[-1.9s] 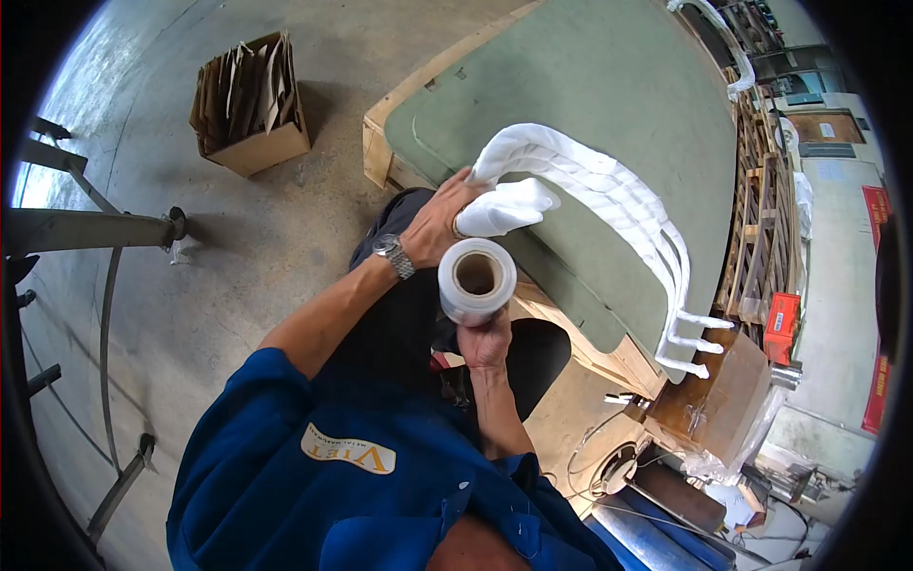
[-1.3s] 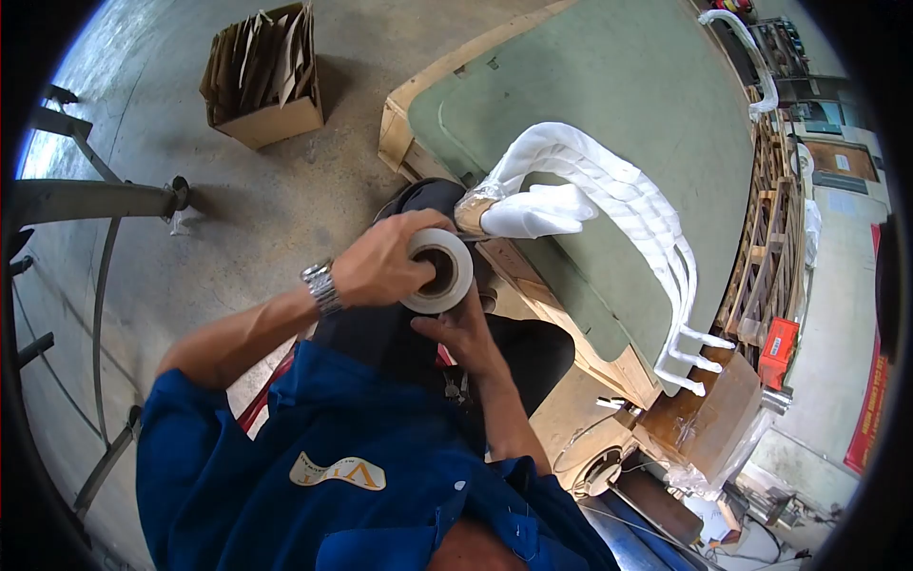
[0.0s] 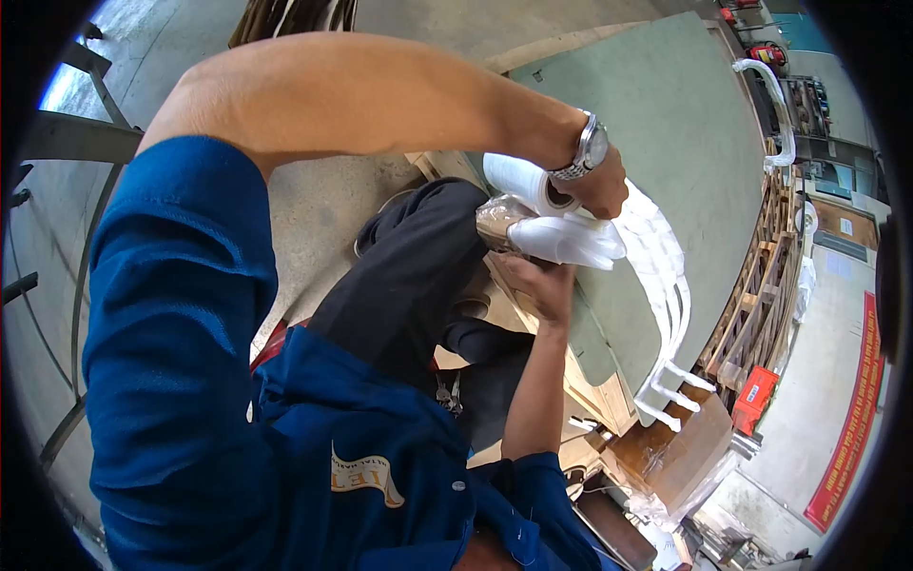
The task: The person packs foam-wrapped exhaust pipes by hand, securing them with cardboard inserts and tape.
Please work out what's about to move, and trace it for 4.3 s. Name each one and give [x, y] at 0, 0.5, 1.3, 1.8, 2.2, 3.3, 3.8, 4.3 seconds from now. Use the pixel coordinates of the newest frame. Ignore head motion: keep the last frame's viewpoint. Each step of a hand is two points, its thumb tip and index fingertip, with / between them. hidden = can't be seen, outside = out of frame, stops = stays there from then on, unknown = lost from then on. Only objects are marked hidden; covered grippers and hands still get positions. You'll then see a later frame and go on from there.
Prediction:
roll of clear stretch film: [531, 183] [526, 183] [578, 245] [523, 309] [505, 305] [520, 196] [484, 203] [487, 196]
bundle of white foam-wrapped curved pipes: [649, 236] [659, 237] [672, 241] [676, 289] [660, 279] [691, 336] [690, 306] [663, 270]
left hand: [571, 191]/[584, 196] [585, 205]/[598, 211] [543, 286]/[556, 202] [554, 281]/[553, 258] [550, 256]/[540, 254] [635, 284]/[615, 270] [557, 245]/[544, 184] [489, 178]/[489, 166]
right hand: [526, 245]/[538, 222] [592, 178]/[580, 162] [614, 251]/[601, 214] [564, 303]/[546, 269] [534, 304]/[524, 273] [499, 247]/[548, 205] [481, 244]/[507, 207] [462, 252]/[488, 239]

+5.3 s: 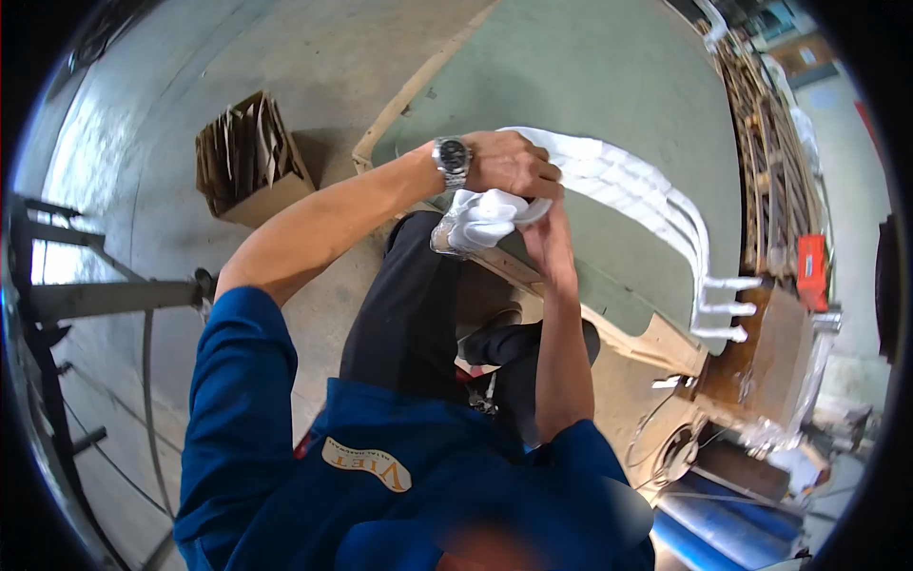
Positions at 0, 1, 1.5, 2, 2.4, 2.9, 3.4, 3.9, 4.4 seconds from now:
roll of clear stretch film: [525, 204] [431, 259] [405, 257] [391, 256] [342, 281] [631, 263] [635, 252] [646, 250] [648, 251]
bundle of white foam-wrapped curved pipes: [611, 171] [663, 227] [679, 242] [692, 250] [720, 254] [674, 193] [669, 186] [663, 180] [702, 213]
left hand: [525, 191]/[554, 184] [539, 182]/[514, 173] [585, 179]/[552, 182] [599, 188]/[568, 181] [631, 183]/[609, 174] [508, 139]/[494, 132] [507, 127]/[471, 83] [507, 112]/[475, 71] [491, 107]/[464, 87]
right hand: [555, 193]/[539, 179] [488, 270]/[479, 239] [475, 256]/[454, 239] [456, 247]/[441, 230] [399, 258]/[400, 236] [689, 284]/[684, 280] [658, 265]/[690, 256] [673, 278]/[713, 268] [751, 336]/[754, 304]

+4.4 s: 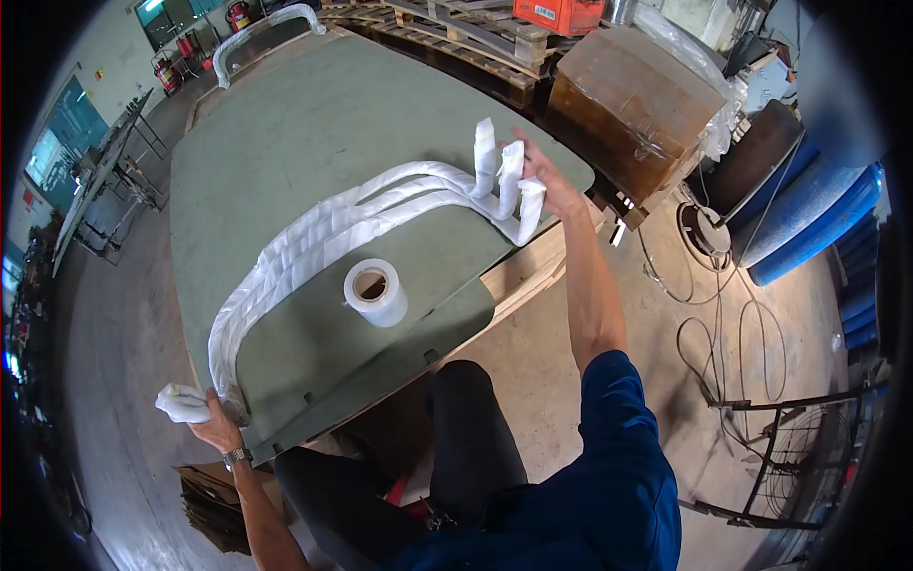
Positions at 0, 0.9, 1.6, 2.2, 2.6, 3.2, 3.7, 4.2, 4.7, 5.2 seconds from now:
bundle of white foam-wrapped curved pipes: [325, 233] [316, 238] [310, 243] [310, 242] [316, 243] [311, 244] [300, 250] [316, 215] [313, 211] [299, 208]
left hand: [208, 390]/[193, 395] [182, 360]/[172, 371] [242, 367]/[224, 368] [482, 232]/[477, 247] [483, 259]/[480, 255] [447, 307]/[430, 279] [181, 368]/[166, 376] [178, 301]/[169, 306] [366, 343]/[329, 297] [334, 344]/[306, 318]
right hand: [542, 170]/[518, 135] [543, 178]/[523, 197] [482, 280]/[498, 222] [511, 263]/[495, 254] [508, 274]/[496, 261] [478, 282]/[485, 260] [478, 272]/[490, 251] [477, 263]/[495, 245] [472, 270]/[487, 242] [436, 290]/[448, 268]

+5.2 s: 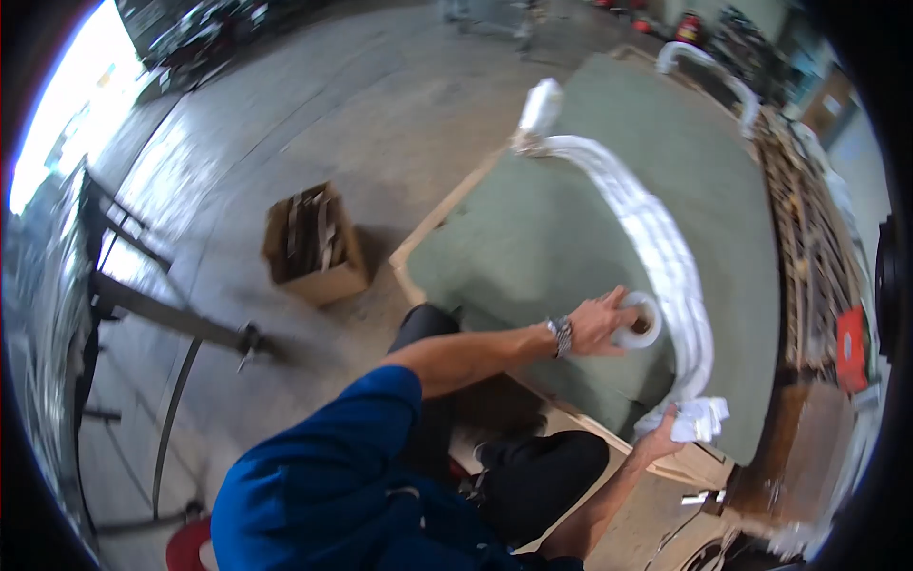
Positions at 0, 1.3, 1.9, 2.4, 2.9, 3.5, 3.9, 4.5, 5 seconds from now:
flat brown cardboard piece: hidden hidden [268, 220] [487, 366] [547, 440] [547, 442] [604, 462] [627, 441] [638, 434]

